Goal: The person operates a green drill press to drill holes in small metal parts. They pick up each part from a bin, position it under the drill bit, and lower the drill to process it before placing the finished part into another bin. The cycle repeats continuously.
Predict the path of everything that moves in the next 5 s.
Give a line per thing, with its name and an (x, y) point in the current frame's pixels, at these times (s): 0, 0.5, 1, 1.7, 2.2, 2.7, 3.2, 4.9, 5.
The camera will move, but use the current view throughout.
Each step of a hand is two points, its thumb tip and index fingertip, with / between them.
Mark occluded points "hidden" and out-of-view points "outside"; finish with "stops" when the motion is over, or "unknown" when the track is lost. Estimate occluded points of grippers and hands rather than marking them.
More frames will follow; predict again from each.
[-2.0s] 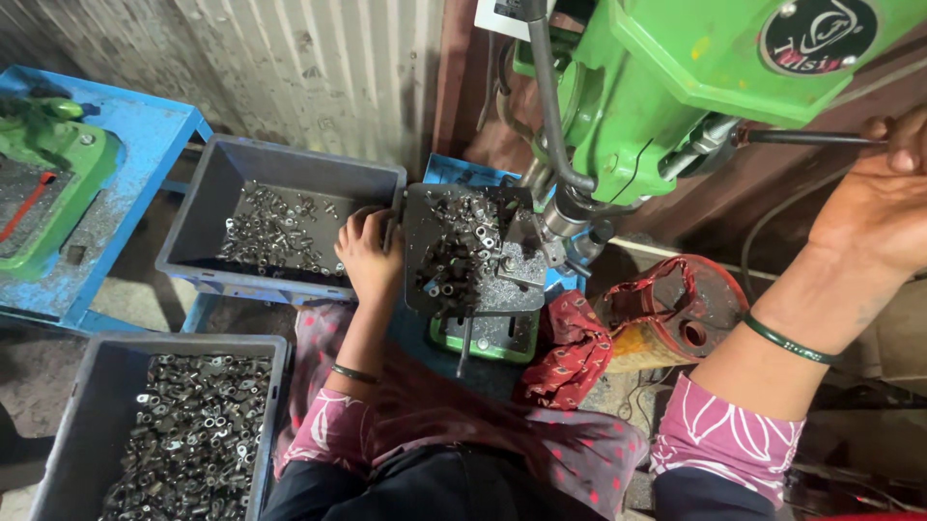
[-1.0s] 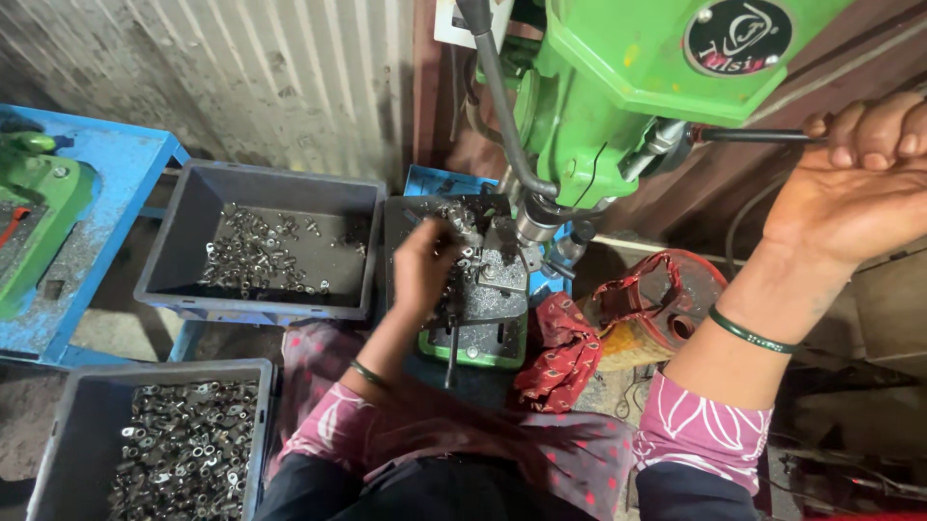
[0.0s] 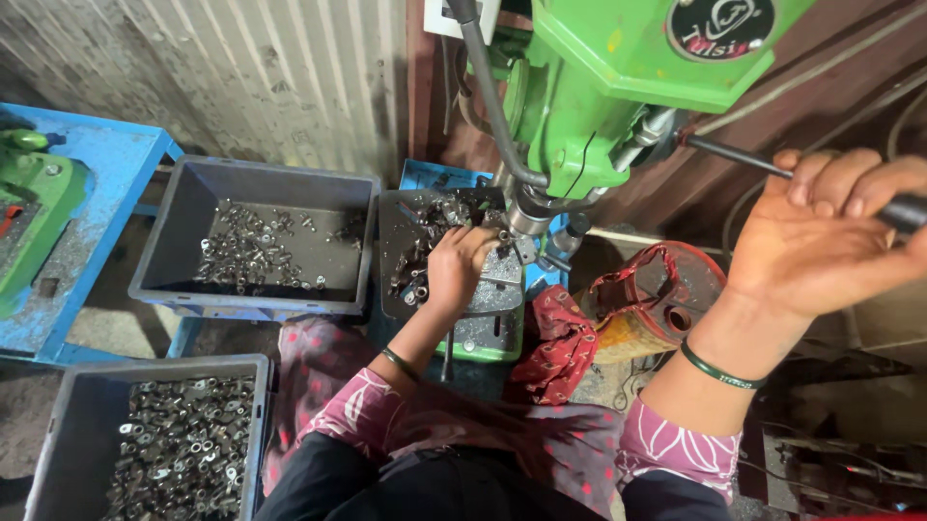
black drill press feed lever: (789, 174) (746, 221) (809, 119) (794, 104) (788, 116) (782, 184) (739, 225) (771, 119) (779, 118)
left hand: (497, 241)/(493, 232) (490, 245)/(490, 238) (488, 243)/(485, 240) (478, 253)/(476, 237) (485, 255)/(483, 237) (485, 252)/(489, 225) (477, 264)/(487, 223) (443, 244)/(429, 230) (448, 248)/(438, 231)
right hand: outside/(841, 237) (876, 310)/(790, 289) outside/(888, 139) outside/(888, 117) outside/(875, 127) (917, 238)/(849, 239) (852, 307)/(796, 296) (875, 132)/(819, 151) (883, 135)/(826, 154)

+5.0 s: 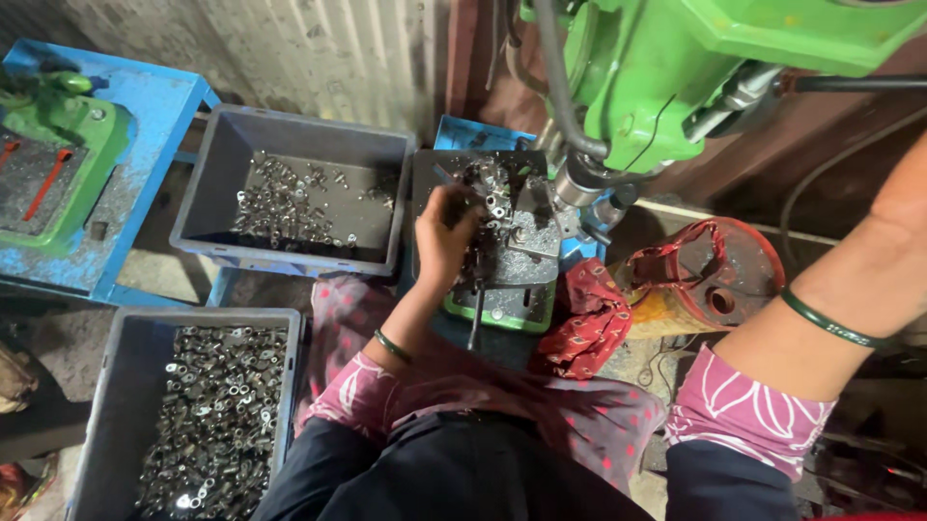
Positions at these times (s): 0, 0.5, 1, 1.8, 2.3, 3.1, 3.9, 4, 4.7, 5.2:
black drill press feed lever: (891, 82) (910, 85) (896, 132) (837, 193) (919, 109) (894, 144) (926, 39) (918, 65) (820, 208) hidden
small metal part with holes: (461, 205) (539, 211) (537, 207) (542, 206) (548, 200) (543, 203) (540, 208) (538, 206) (534, 208) (535, 213)
left hand: (483, 213)/(473, 195) (538, 226)/(531, 201) (540, 219)/(525, 201) (542, 216)/(534, 199) (541, 210)/(541, 196) (536, 195)/(525, 213) (538, 218)/(529, 203) (536, 217)/(529, 200) (530, 217)/(515, 191) (521, 223)/(510, 208)
right hand: outside outside outside outside/(917, 270) outside outside outside outside outside/(889, 297) unknown

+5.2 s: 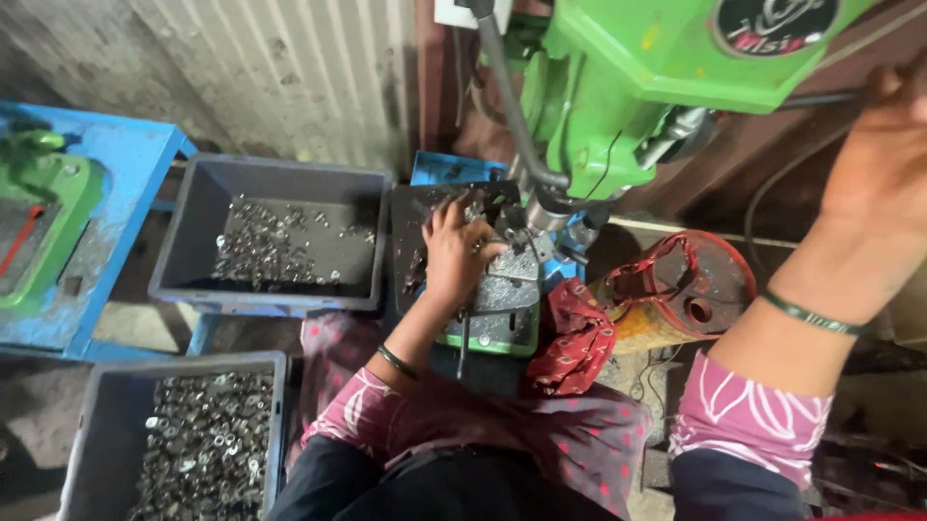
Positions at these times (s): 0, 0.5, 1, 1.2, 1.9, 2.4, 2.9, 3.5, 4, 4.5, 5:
black drill press feed lever: hidden hidden hidden hidden hidden hidden hidden (772, 219) (800, 199) (834, 72) (823, 118)
small metal part with holes: hidden hidden (459, 199) (456, 200) (515, 237) (516, 237) (515, 234) (511, 236) (516, 235) (504, 231) (513, 231)
left hand: (500, 249)/(488, 236) (406, 240)/(388, 216) (462, 207)/(466, 193) (458, 200)/(457, 192) (518, 252)/(510, 233) (511, 253)/(499, 237) (513, 246)/(504, 232) (508, 247)/(501, 232) (510, 247)/(504, 234) (501, 239)/(494, 227) (507, 243)/(504, 228)

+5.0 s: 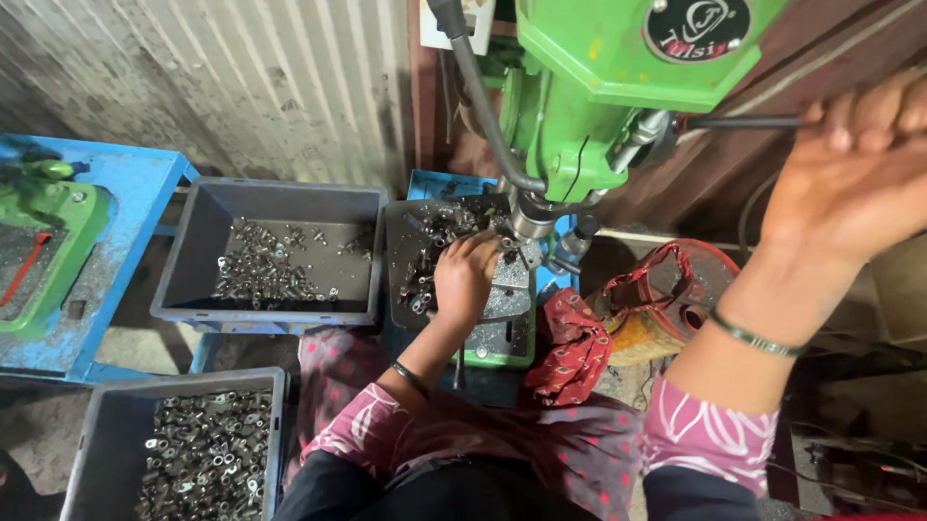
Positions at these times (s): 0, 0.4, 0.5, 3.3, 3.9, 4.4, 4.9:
black drill press feed lever: (789, 123) (751, 213) (747, 214) hidden hidden (642, 202) (642, 202)
left hand: (499, 254)/(497, 240) (497, 272)/(493, 233) (496, 274)/(493, 233) (374, 245)/(356, 231) (413, 272)/(394, 252) (437, 267)/(404, 238) (428, 274)/(399, 245)
right hand: outside/(860, 157) (879, 293)/(807, 285) (877, 297)/(805, 288) unknown

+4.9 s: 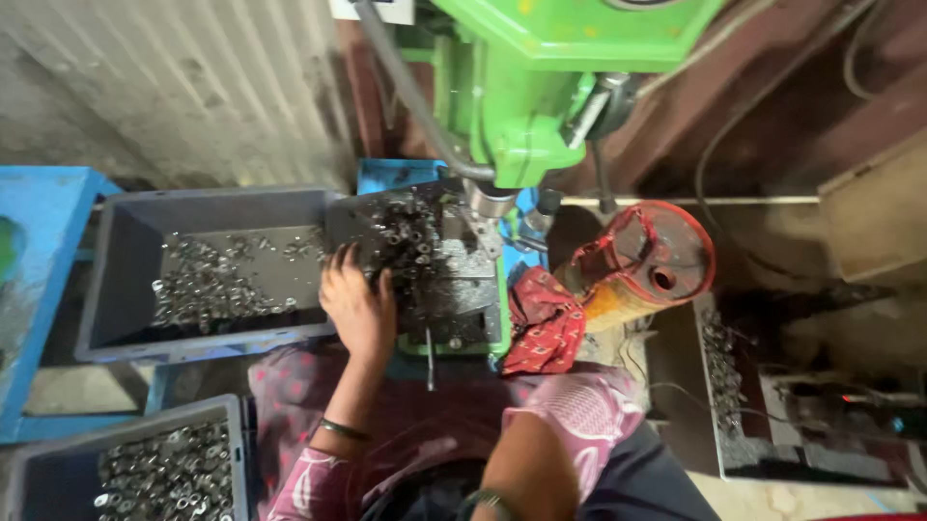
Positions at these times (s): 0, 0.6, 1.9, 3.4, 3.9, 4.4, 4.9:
black drill press feed lever: (604, 181) (604, 181) (604, 181) hidden hidden hidden (744, 147)
small metal part with holes: hidden hidden hidden hidden (422, 228) (470, 231) (469, 225)
left hand: (389, 272)/(353, 245) (382, 271)/(336, 245) (396, 268)/(353, 240) (407, 273)/(388, 251) (422, 239)/(419, 217) (476, 241)/(462, 226) (476, 237)/(458, 217)
right hand: (544, 424)/(522, 362) (561, 404)/(541, 364) (586, 389)/(569, 386) unknown

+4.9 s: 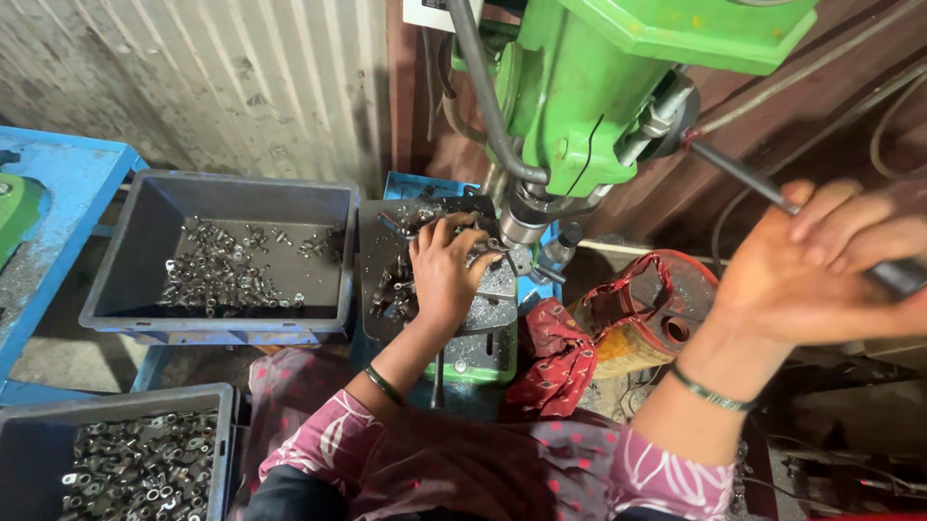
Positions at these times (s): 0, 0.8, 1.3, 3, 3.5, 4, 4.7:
black drill press feed lever: (782, 198) (798, 95) (796, 66) hidden hidden (806, 97) (798, 95)
small metal part with holes: hidden hidden hidden hidden (407, 228) (446, 239) (491, 250)
left hand: (498, 257)/(482, 234) (479, 233)/(467, 238) (479, 259)/(472, 243) (481, 253)/(481, 244) (412, 232)/(394, 225) (455, 249)/(439, 238) (499, 260)/(477, 243)
right hand: outside/(845, 261) outside/(906, 128) outside/(906, 63) unknown

